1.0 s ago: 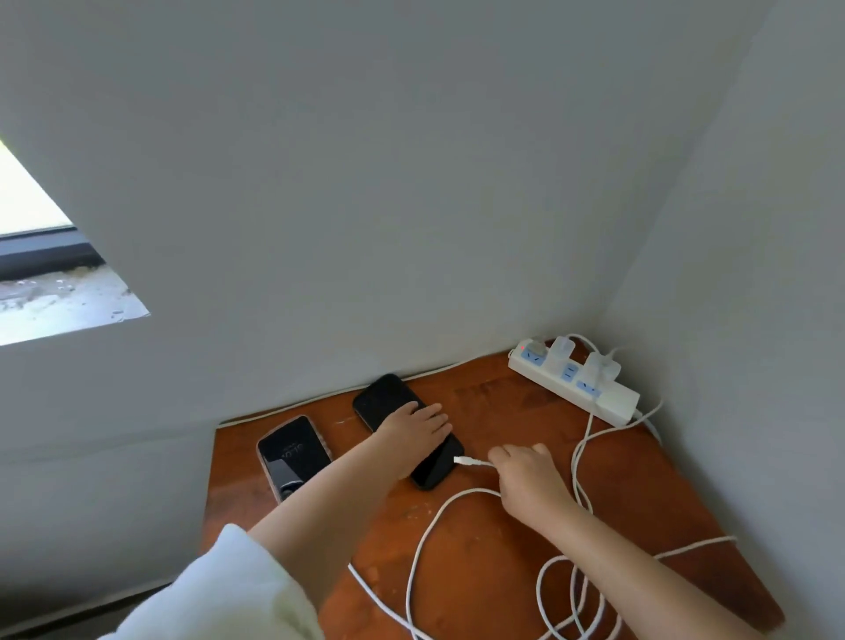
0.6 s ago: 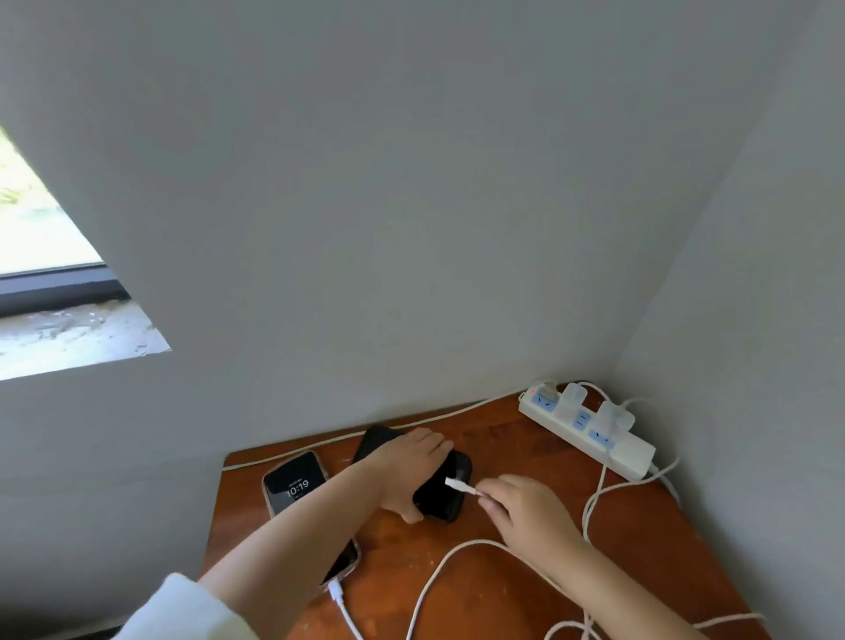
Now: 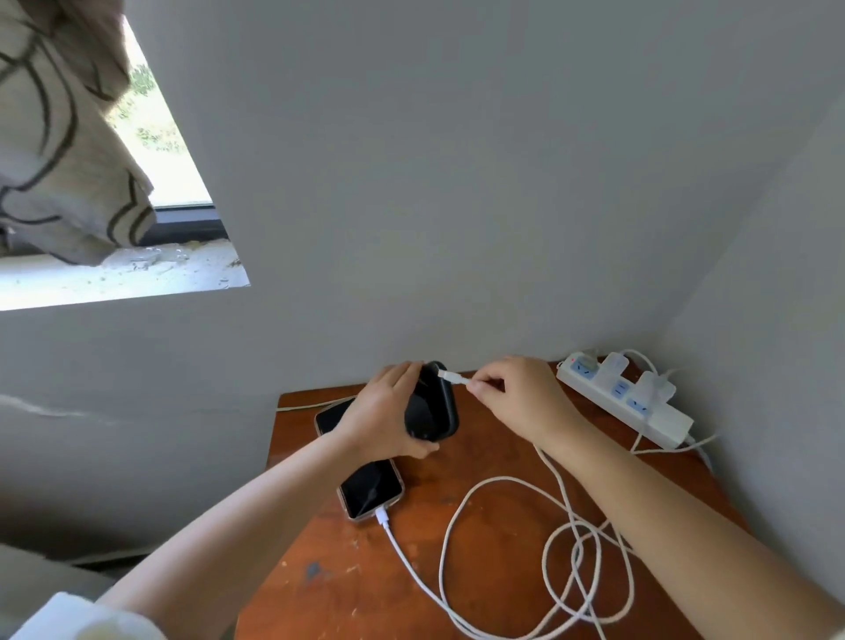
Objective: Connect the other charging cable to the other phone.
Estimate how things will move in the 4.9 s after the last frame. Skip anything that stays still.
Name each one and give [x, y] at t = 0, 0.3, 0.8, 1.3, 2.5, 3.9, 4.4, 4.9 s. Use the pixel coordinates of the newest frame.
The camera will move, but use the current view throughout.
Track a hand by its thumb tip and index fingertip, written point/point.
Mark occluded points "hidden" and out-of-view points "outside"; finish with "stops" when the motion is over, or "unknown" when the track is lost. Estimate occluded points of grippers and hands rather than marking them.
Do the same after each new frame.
phone in black case: [407, 404] [396, 404] [400, 412] [415, 434] [464, 460] [464, 465] [459, 432] [458, 428]
white charging cable: [454, 377] [458, 399] [468, 408] [485, 430] [534, 466] [534, 475] [507, 481] [478, 493]
left hand: [438, 442]/[421, 353] [428, 442]/[411, 353] [434, 445]/[421, 358] [448, 463]/[440, 380] [493, 501]/[500, 412] [494, 502]/[504, 417] [450, 464]/[506, 420] [463, 455]/[503, 438]
right hand: [465, 375]/[463, 378] [468, 392]/[466, 398] [475, 392]/[477, 402] [493, 419]/[493, 430] [541, 443]/[539, 445] [564, 500]/[561, 503] [530, 496]/[532, 470] [500, 563]/[514, 519]

